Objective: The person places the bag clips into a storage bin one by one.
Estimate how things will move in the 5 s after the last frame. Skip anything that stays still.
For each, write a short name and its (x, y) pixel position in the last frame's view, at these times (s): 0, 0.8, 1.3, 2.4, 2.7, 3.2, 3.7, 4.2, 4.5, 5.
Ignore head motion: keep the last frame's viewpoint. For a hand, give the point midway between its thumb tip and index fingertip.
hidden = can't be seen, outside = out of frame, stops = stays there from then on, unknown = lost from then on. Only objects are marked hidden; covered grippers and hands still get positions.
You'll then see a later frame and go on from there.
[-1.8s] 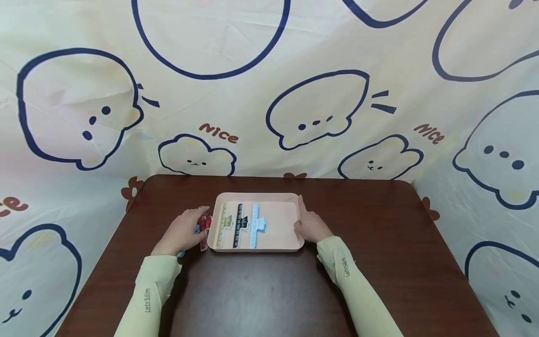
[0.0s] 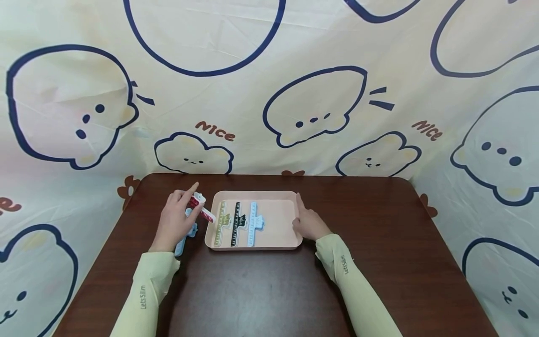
red bag clip: (199, 206) (201, 203) (205, 211) (216, 217) (220, 218) (237, 217) (256, 217) (268, 218) (274, 222) (279, 221)
left hand: (195, 195) (197, 201) (199, 200) (212, 212) (216, 214) (233, 213) (251, 211) (262, 212) (269, 216) (274, 216)

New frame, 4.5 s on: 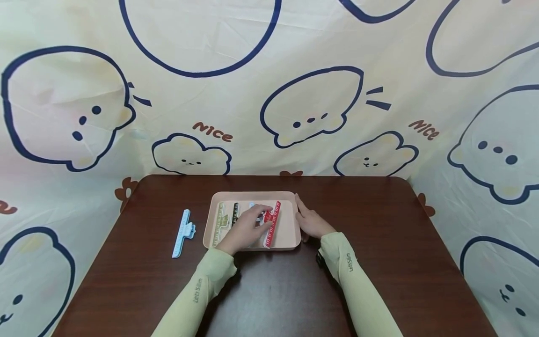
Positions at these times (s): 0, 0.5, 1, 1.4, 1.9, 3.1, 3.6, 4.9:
red bag clip: (271, 222) (276, 222) (280, 222) (283, 223) (285, 224) (289, 223) stops
left hand: (267, 216) (272, 217) (276, 220) (279, 221) stops

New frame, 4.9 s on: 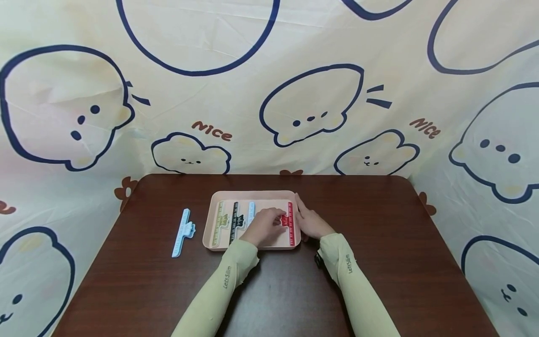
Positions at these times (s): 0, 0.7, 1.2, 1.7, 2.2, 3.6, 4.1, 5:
left hand: (281, 221) (281, 219) (274, 212) (211, 205) (187, 233) (182, 233) (171, 230) (179, 235)

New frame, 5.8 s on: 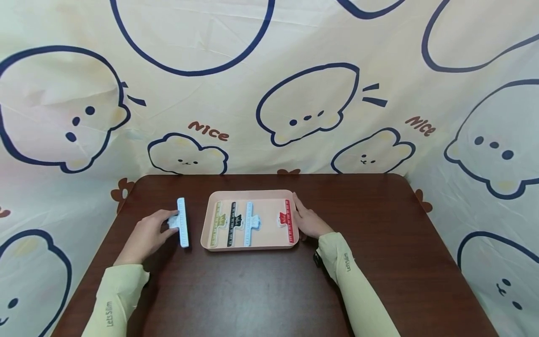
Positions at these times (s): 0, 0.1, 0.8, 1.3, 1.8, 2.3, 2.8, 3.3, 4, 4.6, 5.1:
light blue bag clip: (180, 223) (180, 221) (201, 215) (221, 216) (241, 219) (257, 219) (267, 220) (271, 221) stops
left hand: (172, 222) (171, 220) (192, 214) (213, 214) (233, 217) (250, 217) (259, 217) (263, 217) stops

